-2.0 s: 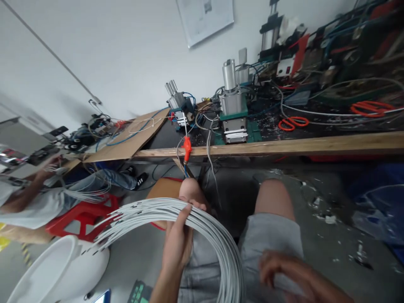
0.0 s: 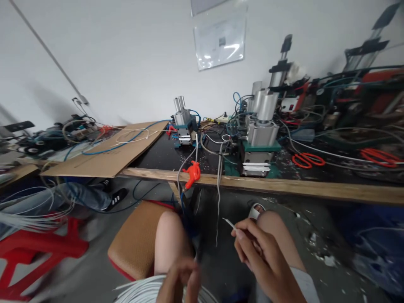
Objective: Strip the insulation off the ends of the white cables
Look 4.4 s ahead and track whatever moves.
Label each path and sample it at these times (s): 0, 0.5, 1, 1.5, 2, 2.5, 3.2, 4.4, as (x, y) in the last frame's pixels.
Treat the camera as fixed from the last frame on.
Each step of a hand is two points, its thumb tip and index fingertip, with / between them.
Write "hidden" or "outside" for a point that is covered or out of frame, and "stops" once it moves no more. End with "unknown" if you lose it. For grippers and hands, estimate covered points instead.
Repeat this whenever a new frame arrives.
single white cable: (234, 227) (232, 210) (229, 220) (226, 211) (226, 213) (228, 212) (229, 213) (226, 220)
left hand: (194, 233)/(193, 235) (229, 200)/(229, 207) (226, 216)/(228, 218) (224, 208)/(225, 212) (221, 210)/(224, 213) (226, 209)/(226, 212) (225, 207)/(228, 212) (226, 218)/(225, 219)
right hand: (235, 228)/(232, 241) (232, 212)/(234, 230) (230, 222)/(235, 233) (225, 213)/(226, 227) (228, 214)/(224, 224) (227, 213)/(226, 224) (227, 214)/(226, 227) (226, 220)/(235, 236)

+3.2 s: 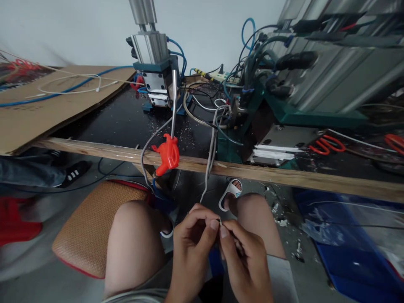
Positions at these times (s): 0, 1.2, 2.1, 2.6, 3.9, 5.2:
single white cable: (221, 224) (216, 237) (213, 255) (216, 234) (215, 230) (217, 227)
left hand: (216, 216)/(220, 225) (216, 232)/(215, 238) (215, 255)/(208, 261) (217, 227)/(213, 237) (217, 229)/(213, 236) (214, 222)/(216, 232)
right hand: (218, 226)/(215, 244) (216, 238)/(230, 267) (211, 257)/(219, 282) (214, 237)/(212, 255) (214, 230)/(215, 253) (215, 228)/(215, 251)

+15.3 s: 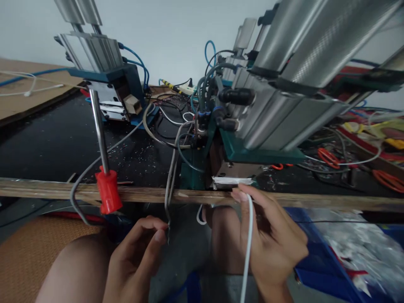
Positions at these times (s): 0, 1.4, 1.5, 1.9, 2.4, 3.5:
single white cable: (251, 209) outside outside outside outside outside
red-handled scissors: (281, 167) (281, 167) (281, 167) (281, 162) (315, 279) outside
left hand: (167, 225)/(164, 230) (169, 299)/(170, 298) (169, 285)/(171, 285) (190, 269)/(192, 280) (194, 280)/(197, 282) (191, 297)/(196, 301)

